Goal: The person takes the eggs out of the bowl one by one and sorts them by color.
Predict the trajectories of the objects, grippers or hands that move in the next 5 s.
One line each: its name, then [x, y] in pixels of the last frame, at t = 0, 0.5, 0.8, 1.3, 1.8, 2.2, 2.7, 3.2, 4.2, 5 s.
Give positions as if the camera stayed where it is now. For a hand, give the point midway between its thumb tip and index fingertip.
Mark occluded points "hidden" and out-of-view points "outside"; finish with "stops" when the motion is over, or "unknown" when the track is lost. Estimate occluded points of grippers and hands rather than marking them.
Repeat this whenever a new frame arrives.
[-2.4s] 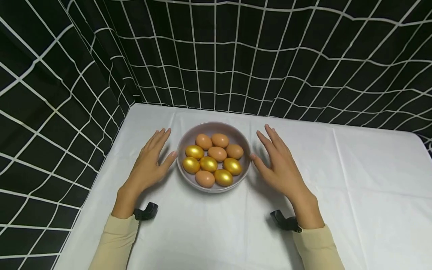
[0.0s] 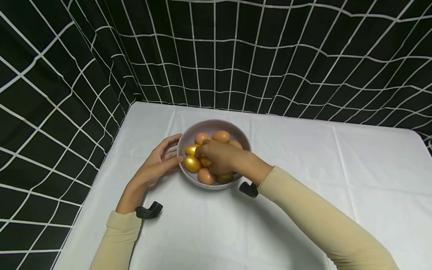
golden egg: [206, 160] [209, 154] [218, 144] [247, 135] [260, 139] [263, 147] stops
right hand: [216, 163] [218, 154] [225, 144] [253, 134] [265, 137] [267, 144] [266, 145] [268, 142] [241, 147] [234, 166]

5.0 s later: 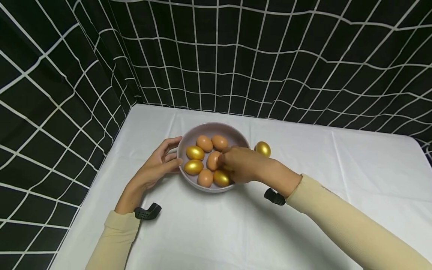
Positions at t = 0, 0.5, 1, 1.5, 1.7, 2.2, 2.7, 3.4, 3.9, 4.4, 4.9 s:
golden egg: [230, 168] [228, 168] [234, 158] [252, 148] [260, 146] [277, 144] [280, 148] stops
right hand: [234, 169] [236, 169] [240, 157] [257, 148] [265, 146] [279, 142] [282, 146] [281, 149] [281, 147] [264, 144] [239, 156]

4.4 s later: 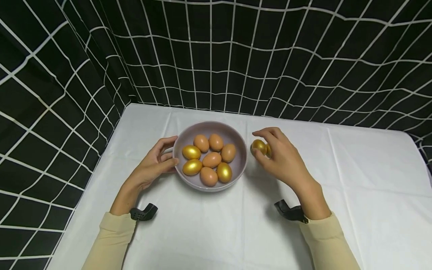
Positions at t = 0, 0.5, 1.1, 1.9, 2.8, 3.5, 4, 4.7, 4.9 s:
golden egg: [224, 173] [224, 173] [222, 172] [221, 172] [229, 153] [266, 141] [285, 139] [290, 146] [289, 148]
right hand: [260, 142] [235, 155] [229, 165] [227, 169] [238, 150] [271, 141] [287, 137] [292, 144] [291, 145]

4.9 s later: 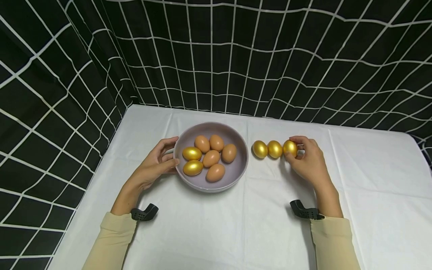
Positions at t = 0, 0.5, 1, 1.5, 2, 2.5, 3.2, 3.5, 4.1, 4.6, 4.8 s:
golden egg: [193, 168] [193, 168] [193, 168] [193, 168] [193, 168] [193, 168] [191, 172] [192, 172] [193, 172] [197, 165] [200, 161]
right hand: [292, 146] [290, 148] [287, 143] [257, 141] [229, 150] [211, 157] [206, 173] [202, 170] [202, 172] [207, 165] [210, 160]

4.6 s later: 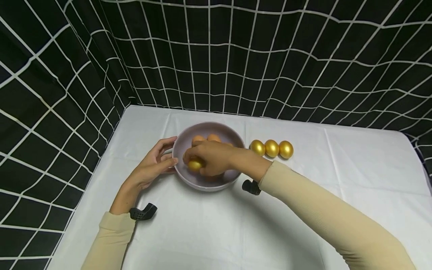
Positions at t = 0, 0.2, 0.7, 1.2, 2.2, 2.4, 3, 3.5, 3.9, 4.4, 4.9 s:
golden egg: [196, 164] [199, 160] [214, 152] [244, 146] [295, 138] [297, 140] [304, 145] [301, 149] stops
right hand: [206, 164] [209, 159] [224, 150] [251, 144] [297, 136] [298, 137] [305, 142] [302, 146] [299, 147] [293, 143] [255, 137]

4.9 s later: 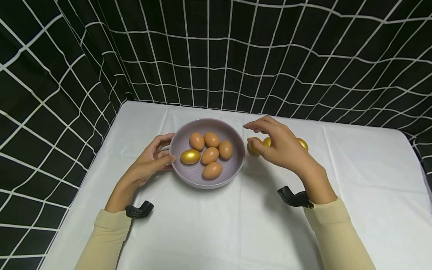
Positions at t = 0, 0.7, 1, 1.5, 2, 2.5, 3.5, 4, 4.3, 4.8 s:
golden egg: [190, 157] [190, 157] [190, 157] [188, 159] [187, 159] [188, 159] [227, 138] [258, 138] [268, 139] [287, 137]
right hand: [254, 135] [208, 148] [198, 154] [195, 158] [197, 162] [198, 159] [234, 138] [264, 138] [274, 138] [290, 136]

